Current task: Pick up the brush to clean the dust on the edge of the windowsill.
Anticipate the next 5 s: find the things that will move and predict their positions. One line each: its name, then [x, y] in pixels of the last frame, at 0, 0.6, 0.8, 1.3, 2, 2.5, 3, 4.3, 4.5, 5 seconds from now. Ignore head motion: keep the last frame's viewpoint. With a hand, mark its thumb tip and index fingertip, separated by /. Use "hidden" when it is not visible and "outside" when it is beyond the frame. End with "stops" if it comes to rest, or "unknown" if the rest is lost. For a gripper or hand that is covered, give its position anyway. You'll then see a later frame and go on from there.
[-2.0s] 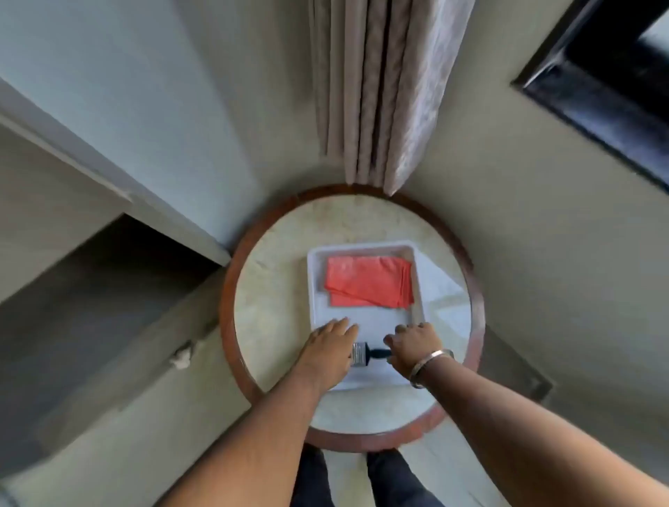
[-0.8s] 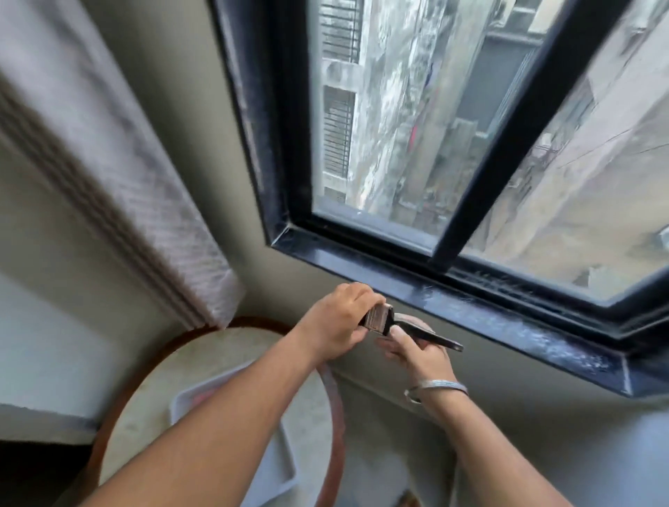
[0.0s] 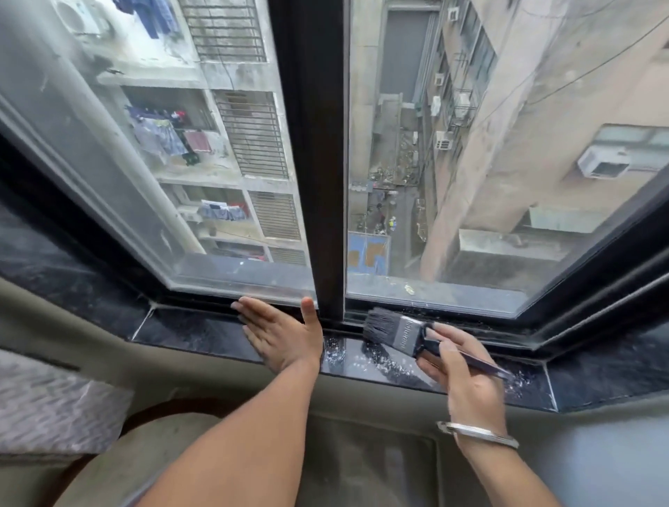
black-handled paintbrush: [421, 339] [450, 349] [531, 373] [360, 353] [464, 361] [402, 333] [527, 368] [411, 352] [544, 361] [400, 338]
right hand: [444, 343]/[434, 330] [440, 345]/[443, 318] [524, 360]/[524, 334] [358, 356]/[343, 335] [453, 365]/[446, 344] [391, 335]/[383, 330] [523, 364]/[509, 345] [411, 352]/[406, 331] [538, 356]/[538, 338] [388, 337]/[382, 316]

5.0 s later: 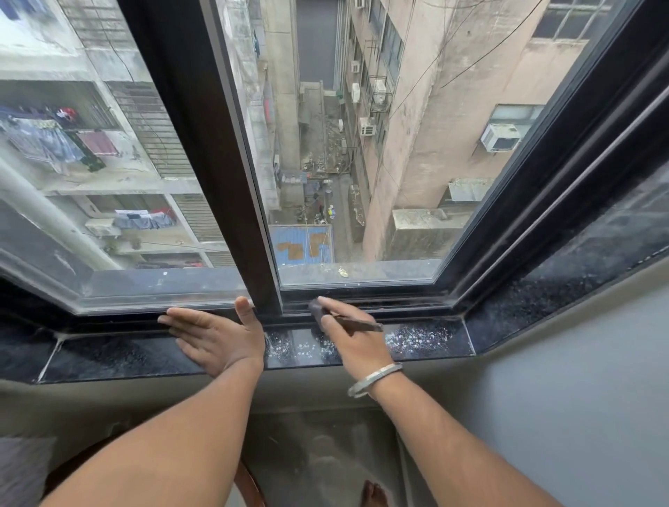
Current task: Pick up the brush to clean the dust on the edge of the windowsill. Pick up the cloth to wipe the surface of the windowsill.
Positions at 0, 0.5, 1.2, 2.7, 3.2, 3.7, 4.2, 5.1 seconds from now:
black-handled paintbrush: [337, 319] [399, 306] [392, 325] [121, 353] stops
red folded cloth: hidden hidden hidden outside outside outside [227, 459] [436, 349]
left hand: [235, 295]/[175, 315] [235, 295]/[175, 316] [236, 294]/[174, 314] outside/[68, 480] outside outside [202, 454]/[193, 438] [212, 371]/[187, 364]
right hand: [324, 320]/[317, 302] [390, 298]/[392, 283] [384, 338]/[374, 315] [124, 464]/[102, 449] outside outside/[150, 504] [276, 427]/[291, 401] [398, 351]/[449, 327]

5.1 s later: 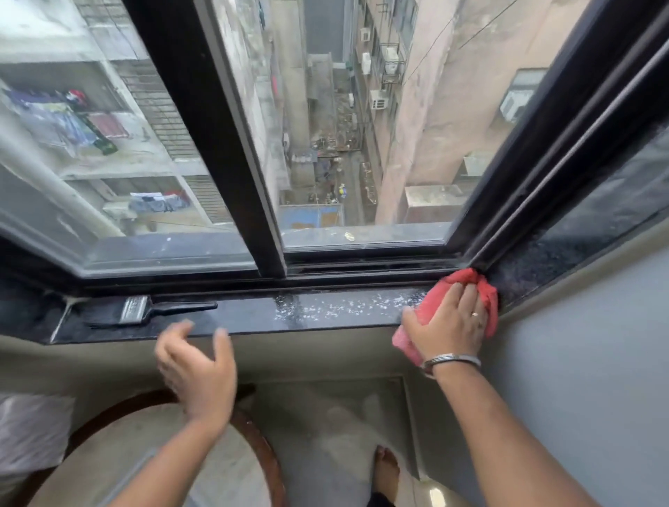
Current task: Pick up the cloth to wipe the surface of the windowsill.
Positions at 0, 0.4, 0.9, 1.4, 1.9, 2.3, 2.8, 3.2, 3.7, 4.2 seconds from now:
red folded cloth: [447, 310] [361, 309] [256, 326] [442, 298] [288, 321] [466, 309] [429, 331] [471, 305] [383, 325] [445, 310]
left hand: [216, 332]/[191, 326] [164, 266]/[101, 274] [164, 261]/[105, 271] [162, 259]/[104, 271] [161, 258]/[102, 273] [162, 260]/[102, 273] [165, 264]/[105, 274] [165, 264]/[113, 275] [165, 266]/[110, 275] [166, 265]/[104, 274]
right hand: [407, 315]/[461, 290] [347, 342]/[352, 297] [282, 369]/[250, 338] [441, 331]/[465, 288] [316, 345]/[287, 310] [462, 348]/[481, 298] [444, 349]/[423, 312] [457, 321]/[481, 287] [371, 342]/[361, 318] [431, 318]/[450, 295]

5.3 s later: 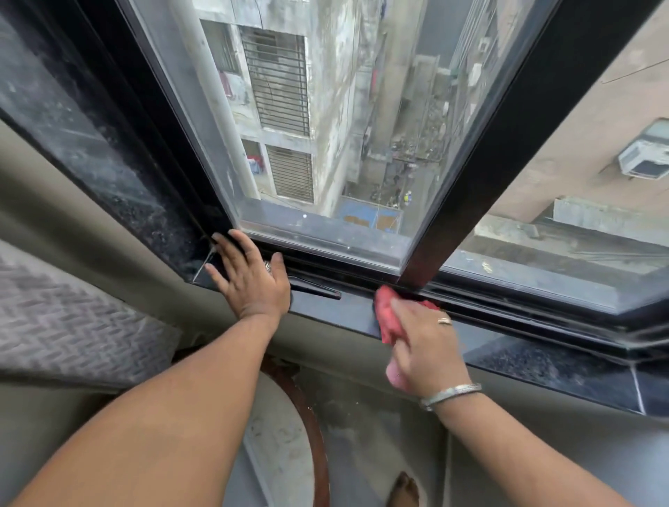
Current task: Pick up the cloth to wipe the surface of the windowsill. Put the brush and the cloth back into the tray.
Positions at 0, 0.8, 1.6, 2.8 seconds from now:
black-handled paintbrush: [286, 279] [286, 279] [286, 279] [257, 317]
red folded cloth: [398, 325] [318, 422] [161, 477] [182, 469]
left hand: [275, 257]/[231, 234] [311, 420]/[305, 393] [131, 490]/[131, 503] [244, 332]/[235, 301]
right hand: [404, 349]/[390, 312] [315, 359]/[320, 347] [207, 436]/[217, 423] [296, 329]/[295, 318]

